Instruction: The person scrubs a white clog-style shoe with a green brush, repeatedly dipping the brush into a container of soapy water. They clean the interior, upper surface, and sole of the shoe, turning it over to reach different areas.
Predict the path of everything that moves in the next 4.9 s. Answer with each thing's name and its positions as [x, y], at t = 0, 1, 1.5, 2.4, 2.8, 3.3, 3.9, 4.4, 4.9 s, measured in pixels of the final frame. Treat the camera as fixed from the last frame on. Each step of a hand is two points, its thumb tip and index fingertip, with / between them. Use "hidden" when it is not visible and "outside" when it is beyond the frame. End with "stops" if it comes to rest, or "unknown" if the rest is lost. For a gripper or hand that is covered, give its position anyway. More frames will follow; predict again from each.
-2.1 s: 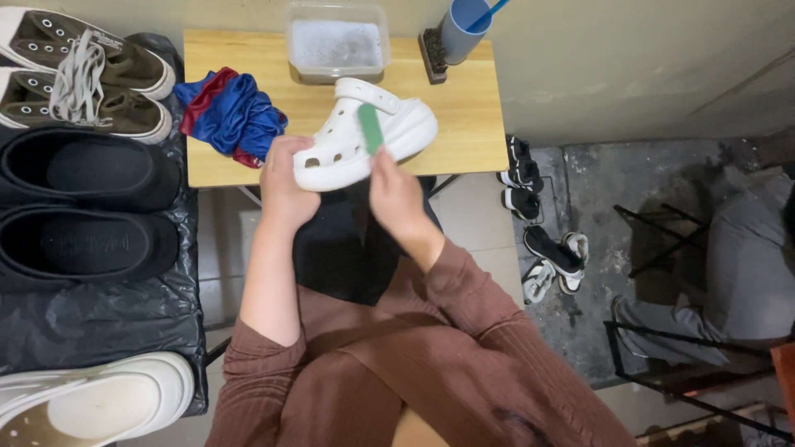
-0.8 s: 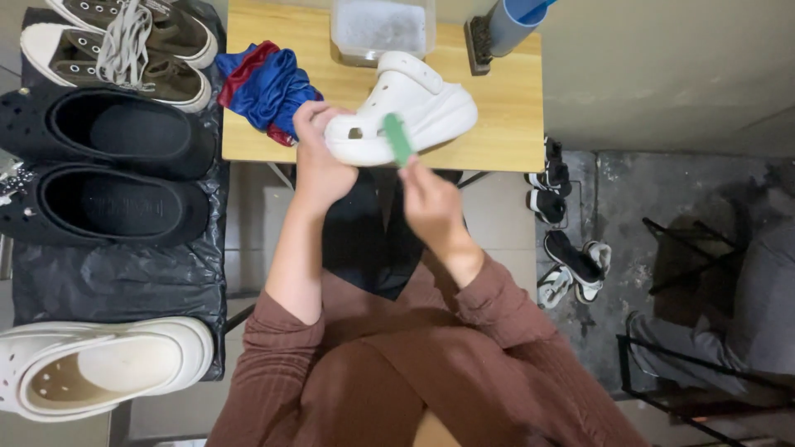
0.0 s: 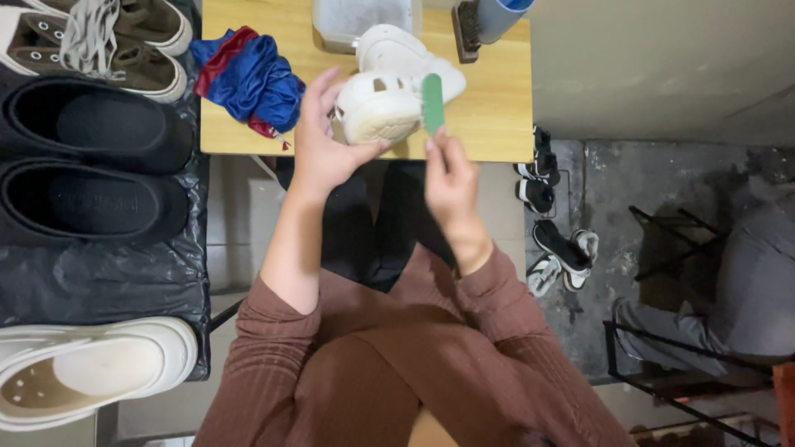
white clog shoe: [391, 87] [391, 77] [369, 88] [383, 82] [381, 95] [375, 103] [373, 100] [373, 107] [361, 113]
green scrub brush: [432, 106] [375, 100] [412, 78] [396, 89] [428, 98] [407, 101] [414, 128] [405, 113] [384, 104]
left hand: [389, 143]/[336, 71] [402, 112]/[355, 44] [393, 113]/[353, 47] [387, 117]/[351, 47] [400, 115]/[370, 52] [362, 93]/[354, 61] [353, 81]/[325, 55] [369, 106]/[328, 74] [343, 113]/[302, 85]
right hand: [431, 146]/[428, 145] [401, 147]/[389, 127] [419, 131]/[411, 120] [405, 135]/[405, 143] [429, 123]/[427, 130] [406, 137]/[404, 154] [412, 158]/[413, 163] [404, 144]/[401, 156] [383, 139]/[382, 139]

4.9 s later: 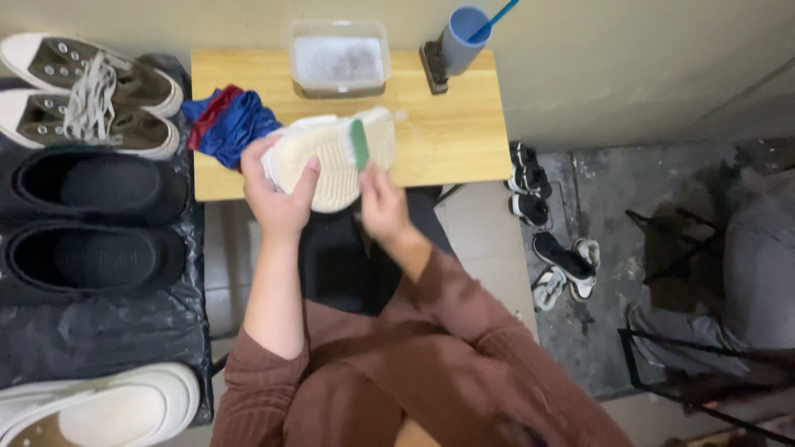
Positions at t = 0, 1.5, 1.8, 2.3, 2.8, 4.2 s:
white clog shoe: [333, 159] [361, 152] [356, 155] [348, 151] [346, 153] [363, 147]
green scrub brush: [359, 145] [363, 172] [410, 151] [369, 163] [382, 161] [438, 147]
left hand: [315, 160]/[273, 139] [335, 200]/[309, 139] [327, 173]/[308, 145] [306, 166]/[288, 139] [305, 173]/[290, 143] [358, 181]/[308, 129]
right hand: [362, 178]/[361, 178] [367, 207]/[370, 210] [412, 178]/[410, 176] [370, 199]/[369, 193] [389, 193]/[387, 188] [437, 174]/[437, 174]

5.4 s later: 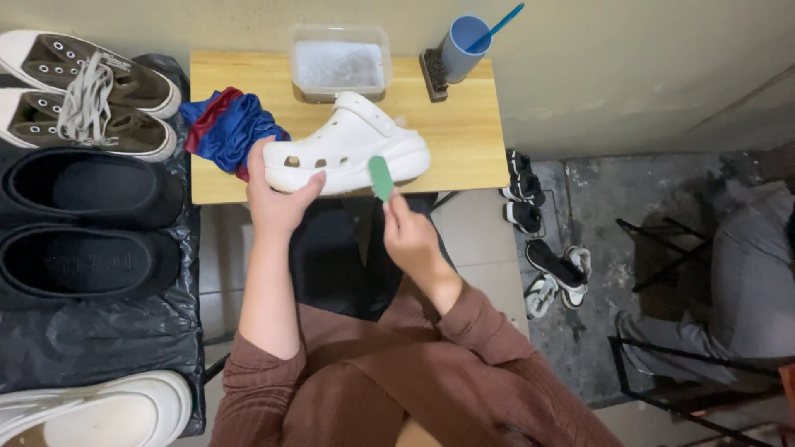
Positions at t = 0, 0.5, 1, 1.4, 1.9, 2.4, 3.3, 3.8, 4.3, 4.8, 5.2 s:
white clog shoe: [350, 151] [345, 154] [352, 158] [345, 156] [347, 155] [349, 157] [355, 145] [335, 138] [342, 146] stops
green scrub brush: [380, 178] [418, 145] [431, 142] [420, 149] [388, 176] [407, 170] [430, 151] [342, 162] [358, 145] [362, 129] [351, 160]
left hand: [325, 178]/[270, 137] [327, 182]/[276, 138] [331, 191]/[283, 141] [329, 185]/[279, 144] [335, 184]/[284, 142] [336, 187]/[283, 145] [351, 172]/[287, 131] [308, 152]/[257, 127] [321, 157]/[280, 131] [332, 170]/[291, 134] [323, 171]/[280, 138]
right hand: [386, 209]/[391, 194] [417, 174]/[417, 166] [426, 162]/[431, 155] [417, 174]/[419, 168] [384, 208]/[389, 205] [407, 198]/[407, 190] [431, 174]/[430, 173] [344, 195]/[347, 196] [361, 177]/[361, 168] [365, 164]/[368, 151] [354, 194]/[353, 186]

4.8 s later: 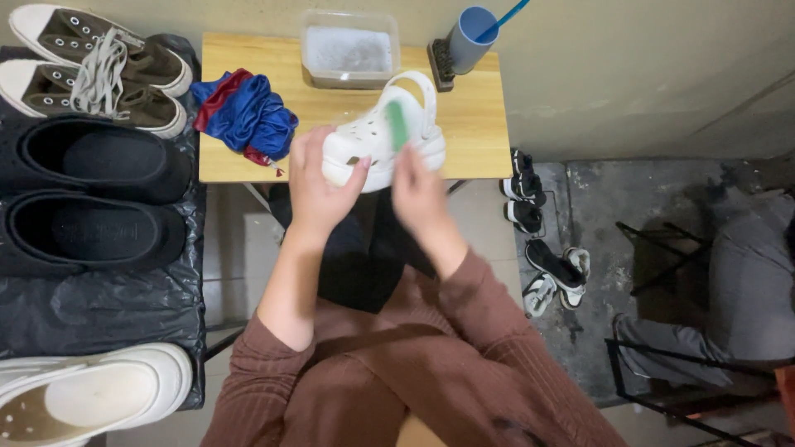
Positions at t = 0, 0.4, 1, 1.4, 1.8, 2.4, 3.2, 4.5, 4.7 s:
white clog shoe: [383, 139] [381, 140] [377, 141] [367, 143] [367, 145] [358, 134] [388, 151] [399, 141] [400, 140]
green scrub brush: [396, 125] [384, 156] [420, 153] [405, 154] [398, 160] [437, 146] [398, 147] [386, 155] [394, 127]
left hand: [369, 163]/[332, 126] [358, 165]/[319, 130] [352, 161]/[309, 129] [332, 163]/[295, 132] [324, 155]/[286, 127] [314, 146]/[277, 133] [374, 186]/[353, 146] [388, 180]/[352, 122] [382, 179]/[352, 138]
right hand: [398, 160]/[400, 148] [385, 189]/[384, 181] [417, 184]/[417, 177] [405, 186]/[405, 179] [407, 182]/[411, 170] [430, 174]/[434, 165] [406, 186]/[408, 169] [392, 194]/[392, 178] [401, 166]/[397, 156]

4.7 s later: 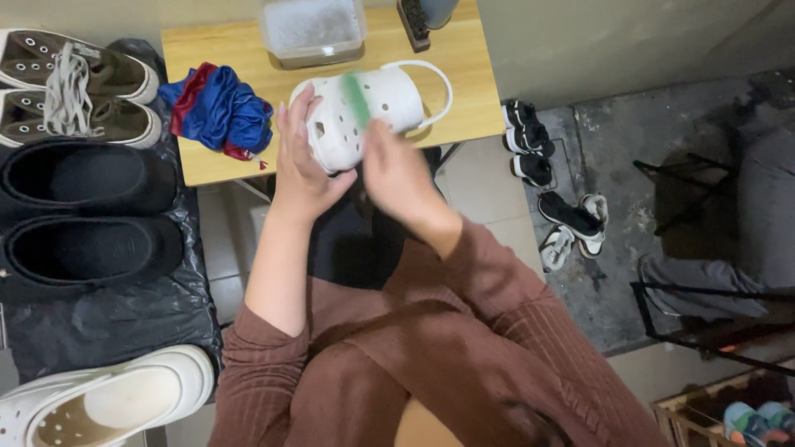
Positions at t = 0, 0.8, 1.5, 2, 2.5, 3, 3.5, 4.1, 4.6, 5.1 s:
white clog shoe: [360, 114] [351, 118] [352, 126] [344, 114] [344, 115] [340, 120] [337, 113] [348, 104] [346, 101] [348, 108]
green scrub brush: [355, 101] [340, 140] [346, 104] [324, 141] [310, 92] [329, 153] [380, 95] [401, 97] [353, 135] [382, 91]
left hand: [353, 158]/[300, 122] [343, 156]/[276, 116] [351, 165]/[304, 130] [336, 157]/[276, 96] [346, 151]/[261, 111] [329, 160]/[260, 101] [326, 155]/[314, 134] [334, 147]/[313, 130] [329, 149]/[300, 125] [321, 143]/[290, 122]
right hand: [369, 142]/[365, 131] [358, 182]/[357, 154] [355, 137]/[357, 137] [334, 185]/[338, 174] [324, 130]/[327, 128] [356, 199]/[345, 169] [384, 137]/[391, 112] [398, 129]/[404, 126] [363, 167]/[363, 145] [388, 129]/[392, 109]

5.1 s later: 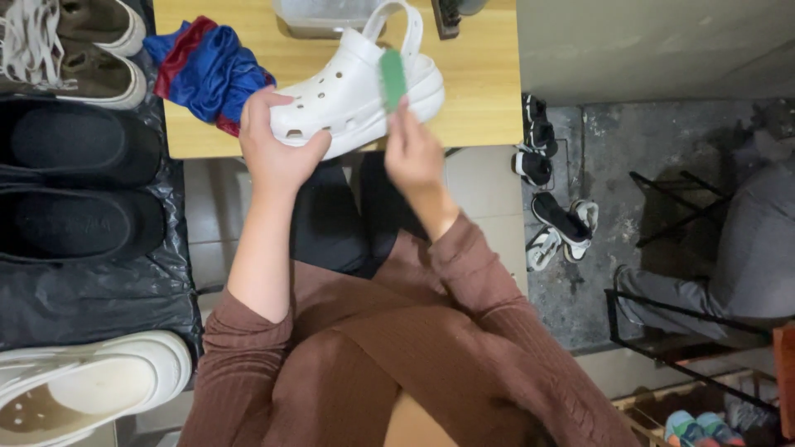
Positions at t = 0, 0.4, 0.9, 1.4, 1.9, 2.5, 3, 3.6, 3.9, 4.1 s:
white clog shoe: [354, 97] [365, 100] [360, 104] [361, 99] [362, 103] [363, 104] [369, 109] [387, 135] [354, 158] [343, 160]
green scrub brush: [393, 79] [336, 118] [413, 97] [416, 93] [394, 133] [395, 127] [392, 126] [357, 151] [422, 129] [419, 128]
left hand: [319, 131]/[287, 106] [313, 129]/[280, 111] [309, 128]/[277, 110] [313, 124]/[278, 108] [310, 129]/[279, 113] [312, 124]/[283, 111] [316, 138]/[288, 97] [349, 160]/[302, 119] [335, 172]/[272, 137] [340, 178]/[264, 144]
right hand: [394, 123]/[401, 100] [358, 161]/[354, 136] [419, 138]/[421, 124] [414, 135]/[411, 123] [405, 169]/[406, 150] [394, 164]/[397, 148] [396, 161]/[400, 144] [369, 192]/[370, 177] [426, 169]/[426, 162] [424, 165]/[425, 157]

